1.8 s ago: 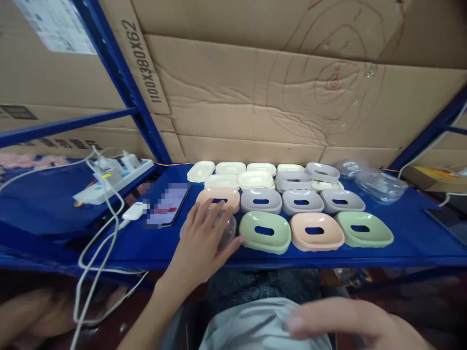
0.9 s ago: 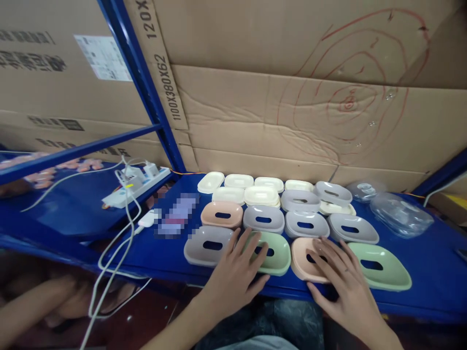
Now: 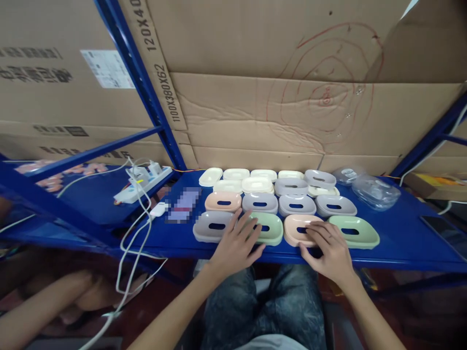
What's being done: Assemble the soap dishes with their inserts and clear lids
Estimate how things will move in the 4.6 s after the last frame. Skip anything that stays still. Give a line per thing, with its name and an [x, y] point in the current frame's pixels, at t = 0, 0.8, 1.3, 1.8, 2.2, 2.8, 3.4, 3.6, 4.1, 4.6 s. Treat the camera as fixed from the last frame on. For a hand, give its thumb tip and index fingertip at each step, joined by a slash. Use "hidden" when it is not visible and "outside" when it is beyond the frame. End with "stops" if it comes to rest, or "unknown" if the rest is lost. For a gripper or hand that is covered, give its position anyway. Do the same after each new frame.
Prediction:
left hand: [261, 245]/[263, 229] [252, 239]/[256, 230] [251, 239]/[256, 231] [249, 238]/[254, 230] [238, 235]/[243, 231] [223, 231]/[223, 220] [218, 231]/[218, 222] [213, 232]/[215, 220] [203, 178]/[204, 172] [215, 181]/[213, 177]
right hand: [304, 242]/[303, 233] [305, 244]/[305, 235] [305, 246]/[304, 233] [304, 245]/[303, 233] [311, 240]/[310, 229] [314, 238]/[312, 230] [314, 239]/[312, 233] [317, 238]/[316, 231] [228, 246]/[218, 238] [220, 243]/[222, 234]

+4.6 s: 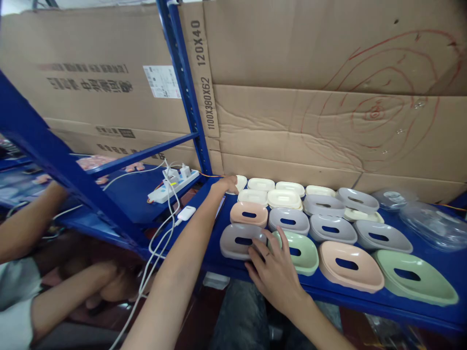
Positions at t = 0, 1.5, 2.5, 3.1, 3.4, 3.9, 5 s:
gray slotted soap dish insert: [243, 242] [253, 247] [273, 225] [270, 224] [265, 225] [277, 221] [284, 192]
cream soap dish base: [237, 183] [252, 216] hidden hidden hidden hidden [284, 205]
left hand: [240, 189]/[237, 184] [226, 220]/[239, 218] unknown
right hand: [247, 260]/[248, 250] [272, 257]/[265, 252] [294, 241]/[290, 233] [274, 245]/[270, 241] [273, 243]/[276, 227] [293, 215]/[288, 200] unknown

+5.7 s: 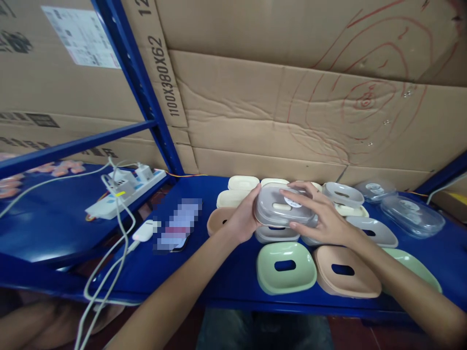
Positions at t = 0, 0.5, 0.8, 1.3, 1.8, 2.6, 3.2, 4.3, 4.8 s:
gray slotted soap dish insert: [283, 207] [283, 210] [282, 210] [281, 210] [283, 211] [288, 210] [291, 206] [210, 186] [210, 185]
clear plastic lid: [285, 202] [285, 205] [283, 205] [282, 205] [285, 207] [290, 206] [293, 202] [209, 180] [210, 180]
left hand: [263, 184]/[278, 189] [270, 186]/[282, 190] [261, 183]/[281, 191] [263, 188]/[275, 191] [269, 185]/[282, 193] [288, 214]/[283, 195] [281, 210]/[273, 194] [210, 182]/[196, 184] [209, 184]/[201, 177]
right hand: [289, 225]/[280, 193] [289, 229]/[280, 198] [288, 228]/[280, 196] [289, 229]/[281, 196] [289, 232]/[280, 201] [306, 205]/[300, 189] [308, 197]/[301, 181] [359, 199]/[341, 196] [374, 203]/[362, 197]

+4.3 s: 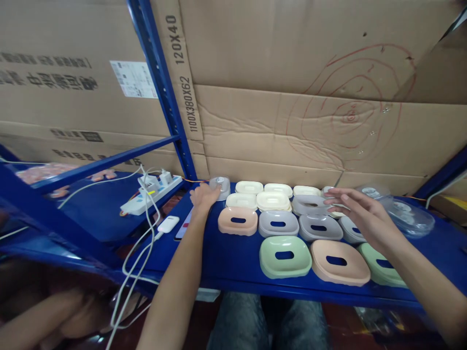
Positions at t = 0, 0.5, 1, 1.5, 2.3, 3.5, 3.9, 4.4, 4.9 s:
gray slotted soap dish insert: [309, 204] [309, 204] [309, 204] [309, 204] [309, 204] [295, 196] [296, 193] [292, 192] [289, 192]
cream soap dish base: [273, 200] [273, 200] [273, 200] [273, 200] [273, 200] [278, 205] [285, 199] [292, 192] [289, 192]
left hand: [220, 186]/[207, 188] [219, 187]/[212, 182] [223, 187]/[215, 182] [252, 211]/[250, 197] [271, 206]/[271, 190] [296, 216]/[288, 177] [287, 184]/[293, 184] [284, 190]/[281, 184] [284, 193]/[283, 186]
right hand: [340, 194]/[328, 193] [356, 198]/[349, 195] [379, 210]/[379, 208] [340, 216]/[334, 206] [311, 213]/[305, 206] [299, 213]/[294, 199] [298, 212]/[290, 202] [309, 189]/[309, 181] [305, 195]/[302, 190]

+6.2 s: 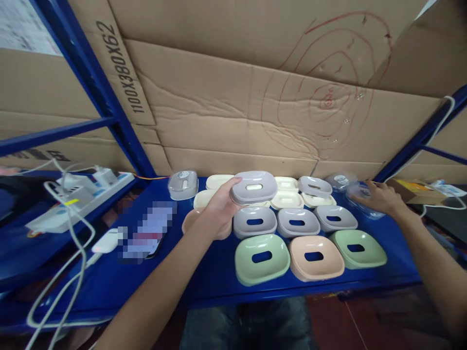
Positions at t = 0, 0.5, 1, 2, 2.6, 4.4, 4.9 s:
gray slotted soap dish insert: [254, 188] [260, 193] [268, 203] [267, 208] [266, 200] hidden [168, 189]
clear plastic lid: [365, 197] [360, 191] [266, 199] [260, 204] [262, 196] hidden [167, 182]
left hand: [245, 179]/[252, 174] [252, 182]/[260, 180] [253, 185]/[264, 185] [266, 188]/[269, 189] [264, 187]/[264, 186] unknown
right hand: [350, 194]/[363, 183] [349, 191]/[361, 177] [268, 220]/[262, 184] [267, 223]/[262, 186] [278, 191]/[275, 187] [343, 189]/[328, 190] [344, 192]/[330, 192]

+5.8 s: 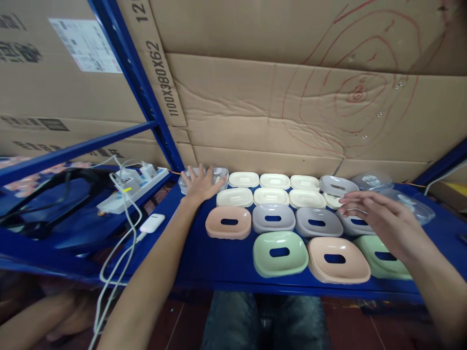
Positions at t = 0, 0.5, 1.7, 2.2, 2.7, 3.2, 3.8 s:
cream soap dish base: [235, 198] [235, 198] [238, 193] [242, 174] [244, 179] [261, 221] [276, 202]
green slotted soap dish insert: [280, 253] [280, 253] [278, 244] [288, 217] [289, 210] [286, 207] [295, 189]
left hand: [226, 178]/[213, 168] [246, 190]/[247, 179] [247, 205]/[247, 186] [255, 184]/[251, 164] [244, 153]/[262, 176] [275, 199]/[276, 199] [269, 172]/[290, 181]
right hand: [361, 200]/[347, 198] [304, 272]/[293, 253] [286, 266]/[273, 253] [294, 240]/[282, 228] [296, 234]/[284, 220] [295, 230]/[283, 217] [298, 213]/[289, 196]

